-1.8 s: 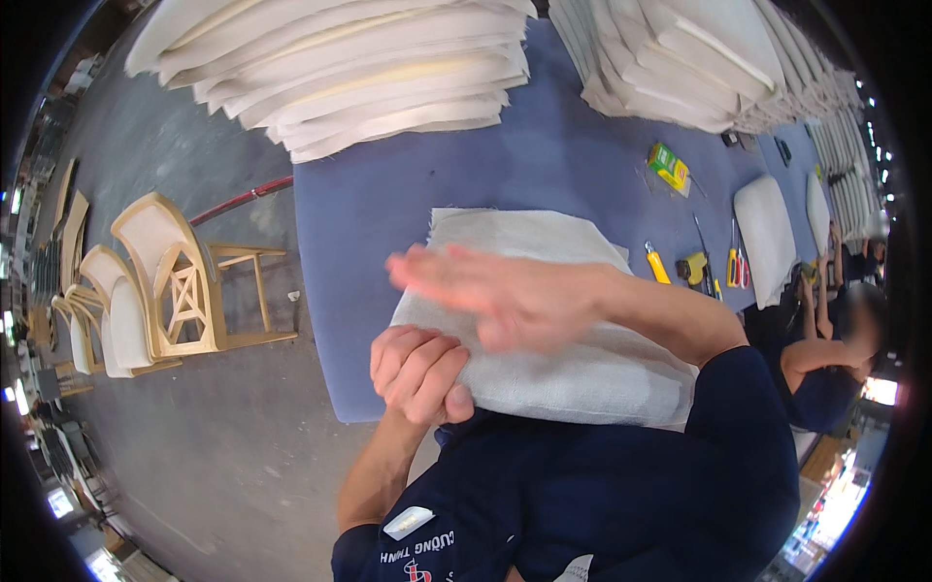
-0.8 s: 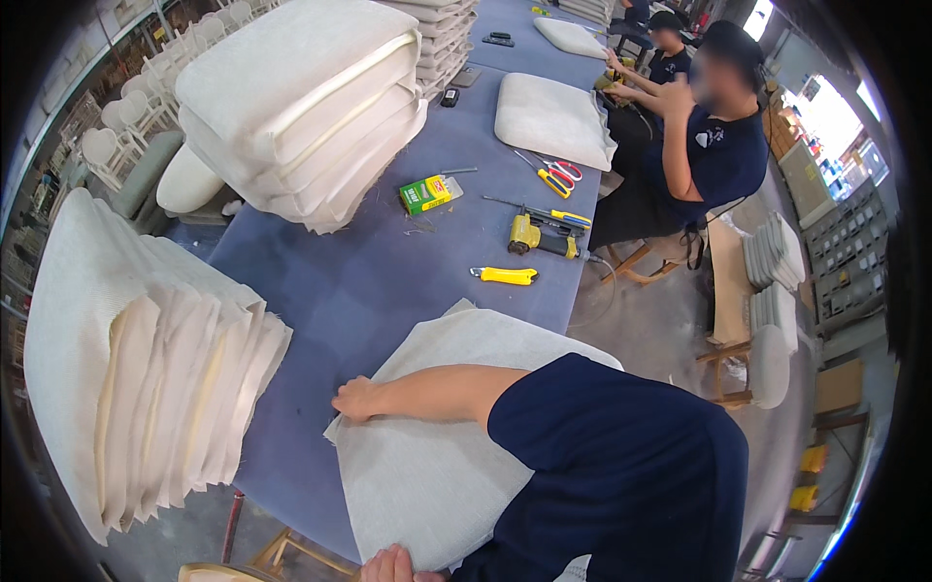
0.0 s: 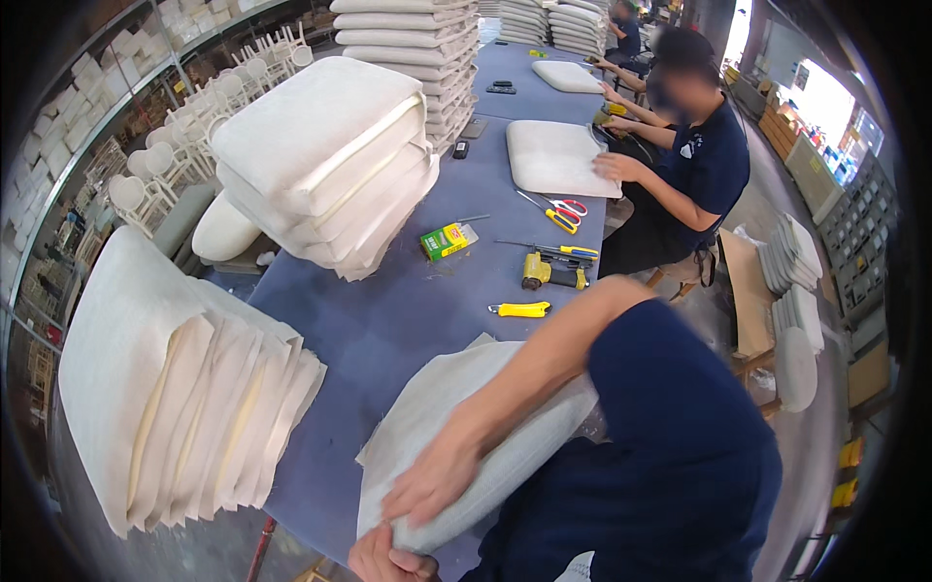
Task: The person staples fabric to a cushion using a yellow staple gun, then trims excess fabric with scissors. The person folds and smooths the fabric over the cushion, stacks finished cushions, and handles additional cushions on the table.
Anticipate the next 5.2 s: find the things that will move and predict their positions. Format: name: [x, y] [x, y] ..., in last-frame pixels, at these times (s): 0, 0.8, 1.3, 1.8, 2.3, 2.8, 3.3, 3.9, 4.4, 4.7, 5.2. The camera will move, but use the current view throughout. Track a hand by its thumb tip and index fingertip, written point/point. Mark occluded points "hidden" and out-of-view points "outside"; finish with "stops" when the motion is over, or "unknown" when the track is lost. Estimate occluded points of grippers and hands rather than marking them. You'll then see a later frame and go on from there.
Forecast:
light grey fabric-covered cushion: [466, 429] [449, 425] [478, 397] [459, 365] [432, 395] [428, 405] [452, 383] [457, 368] [460, 403] [476, 422] [465, 467]
left hand: [402, 550]/[386, 530] [455, 458]/[402, 427] [419, 404]/[389, 401] [382, 381]/[372, 398] [303, 454]/[285, 427] [384, 419]/[367, 419] [362, 423]/[349, 425] [363, 431]/[343, 410] [417, 455]/[368, 447] [473, 478]/[431, 463] [493, 501]/[458, 494]
right hand: [409, 522]/[378, 513] [525, 317]/[511, 302] [447, 418]/[425, 357] [477, 333]/[487, 309] [495, 317]/[488, 297] [498, 332]/[481, 300] [408, 419]/[415, 374] [378, 423]/[407, 394] [404, 444]/[419, 414] [395, 401]/[398, 390] [406, 403]/[405, 396]

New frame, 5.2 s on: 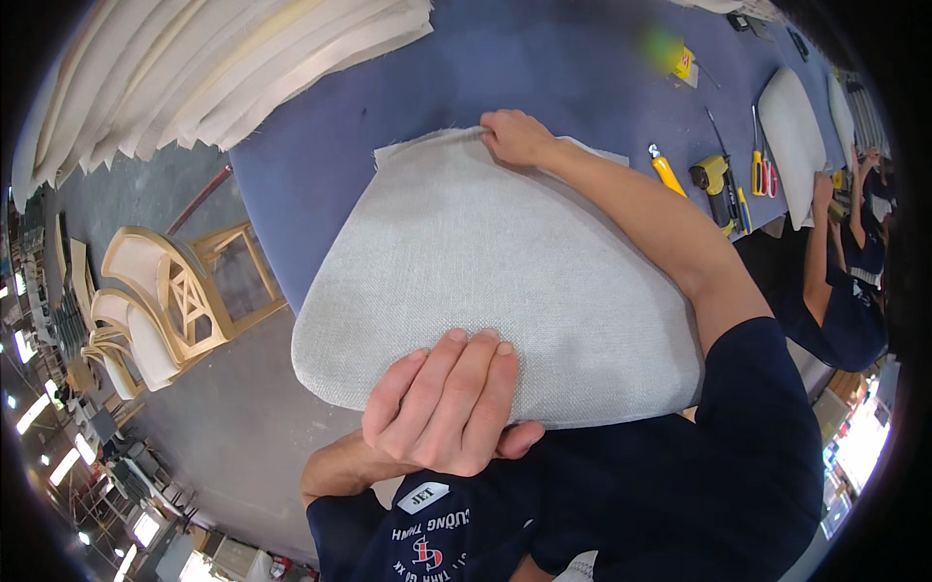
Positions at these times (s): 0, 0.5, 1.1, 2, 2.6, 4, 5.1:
light grey fabric-covered cushion: [495, 284] [487, 282] [467, 271] [642, 252] [640, 229] [543, 196] [547, 228]
left hand: [536, 430]/[487, 352] [538, 423]/[491, 353] [524, 414]/[482, 345] [545, 261]/[504, 182] [685, 226]/[660, 151] [643, 232]/[615, 138] [226, 200]/[293, 153]
right hand: [480, 142]/[485, 133] [453, 153]/[474, 141] [417, 157]/[432, 144] [716, 250]/[709, 231] [801, 243]/[747, 189] [738, 199]/[698, 151] [616, 242]/[638, 122]

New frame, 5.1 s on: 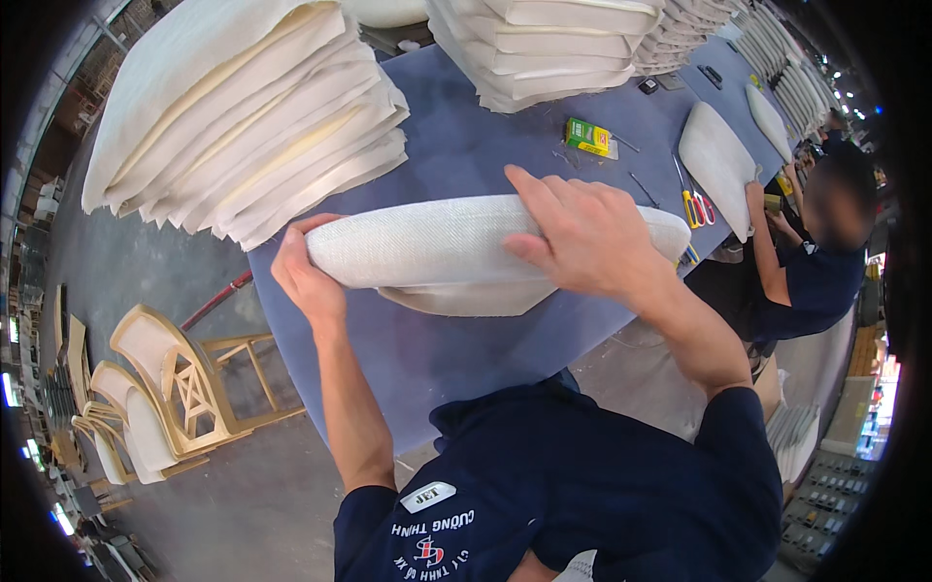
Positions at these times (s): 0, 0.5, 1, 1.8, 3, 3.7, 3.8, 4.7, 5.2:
light grey fabric-covered cushion: [488, 250] [473, 297] [510, 312] [460, 522] [355, 426] [519, 348] [516, 378] [445, 490] [431, 485]
left hand: [288, 234]/[330, 219] [294, 309]/[338, 279] [306, 358]/[342, 322] outside/[323, 533] [292, 491]/[223, 481] [345, 381]/[348, 331] [343, 374]/[353, 323] [366, 503]/[355, 452] [392, 493]/[358, 454]
right hand: [525, 240]/[536, 178] [570, 276]/[545, 185] [673, 270]/[654, 257] [543, 265]/[494, 291] [681, 373]/[710, 243] [762, 343]/[731, 324] [767, 352]/[708, 383] [283, 458]/[291, 451] [295, 482]/[304, 470]

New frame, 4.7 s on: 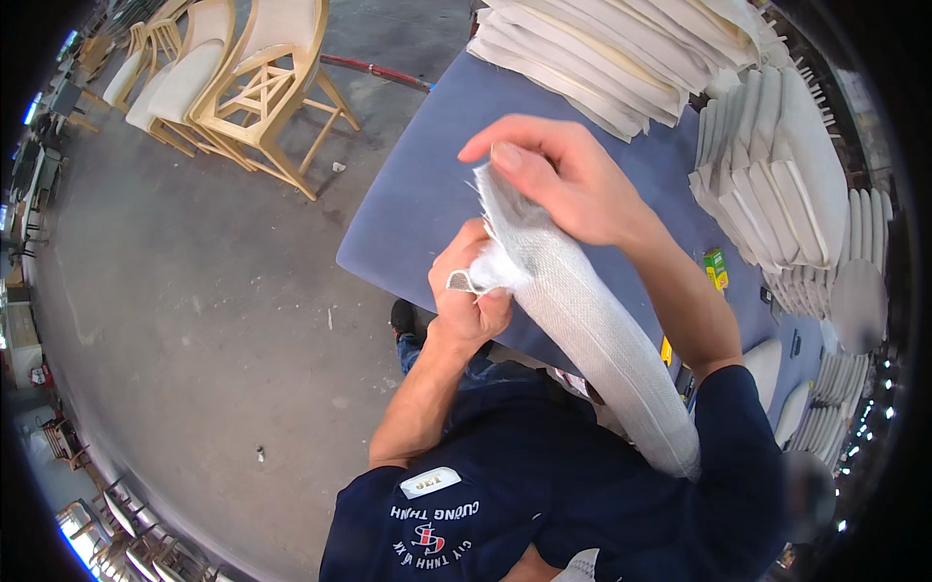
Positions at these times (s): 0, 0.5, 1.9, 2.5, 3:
light grey fabric-covered cushion: [597, 335] [616, 314] [666, 275] [696, 290] [706, 311]
left hand: [507, 279]/[502, 237] [526, 297]/[495, 243] [603, 154]/[591, 128] [642, 235]/[553, 103] [686, 306]/[623, 126]
right hand: [487, 159]/[466, 168] [548, 178]/[537, 185] [610, 64]/[598, 118] [663, 110]/[586, 69] [676, 133]/[601, 61]

